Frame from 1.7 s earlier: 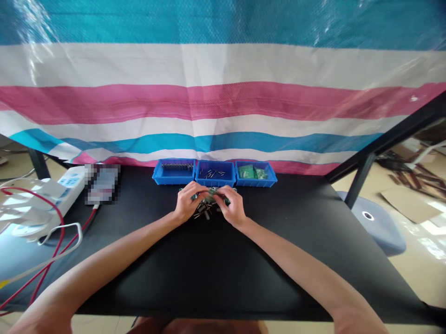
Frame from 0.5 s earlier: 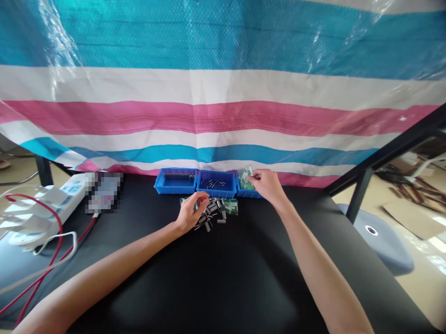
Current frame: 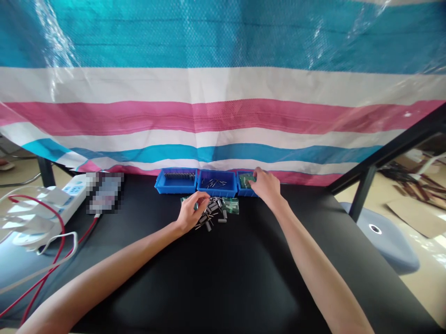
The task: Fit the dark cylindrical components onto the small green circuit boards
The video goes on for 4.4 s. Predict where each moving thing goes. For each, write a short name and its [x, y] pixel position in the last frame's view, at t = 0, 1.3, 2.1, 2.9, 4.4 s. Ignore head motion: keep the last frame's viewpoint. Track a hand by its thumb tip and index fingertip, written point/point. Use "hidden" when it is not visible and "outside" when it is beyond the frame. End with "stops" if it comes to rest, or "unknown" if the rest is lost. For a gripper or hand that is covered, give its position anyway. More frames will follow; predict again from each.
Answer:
left hand: [207, 200]/[209, 199] [202, 232]/[212, 205] [213, 207]/[214, 198] [210, 203]/[211, 199] [206, 201]/[206, 199]
right hand: [251, 180]/[253, 177] [222, 222]/[222, 213] [225, 198]/[223, 198] [217, 203]/[214, 200] [219, 203]/[215, 201]

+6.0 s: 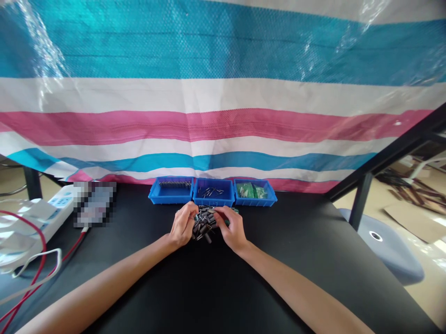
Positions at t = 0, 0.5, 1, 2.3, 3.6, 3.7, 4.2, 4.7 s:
left hand: [193, 215]/[197, 217] [196, 214]/[200, 215] [203, 215]/[206, 210] [202, 212]/[204, 207] [195, 215]/[203, 217] [196, 214]/[204, 217] [201, 214]/[202, 210] [202, 214]/[202, 209]

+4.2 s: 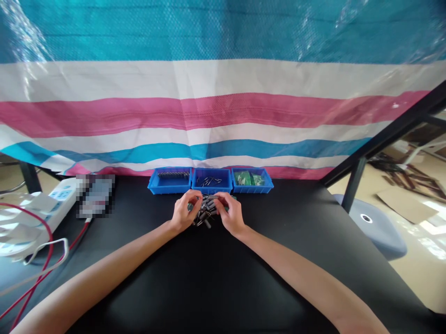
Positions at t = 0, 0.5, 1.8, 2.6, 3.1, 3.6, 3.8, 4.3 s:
small dark cylindrical component: [204, 197] [205, 197] [182, 172] [184, 173] [185, 174] hidden hidden hidden
left hand: [200, 202]/[201, 198] [201, 201]/[201, 197] [182, 172]/[182, 172] [181, 177]/[182, 177] [184, 163]/[182, 165] [197, 200]/[196, 202] [198, 199]/[198, 201] [198, 208]/[203, 199]
right hand: [215, 201]/[213, 197] [213, 202]/[212, 198] [214, 201]/[209, 204] [214, 201]/[209, 204] [214, 201]/[208, 204] [213, 203]/[210, 206] stops

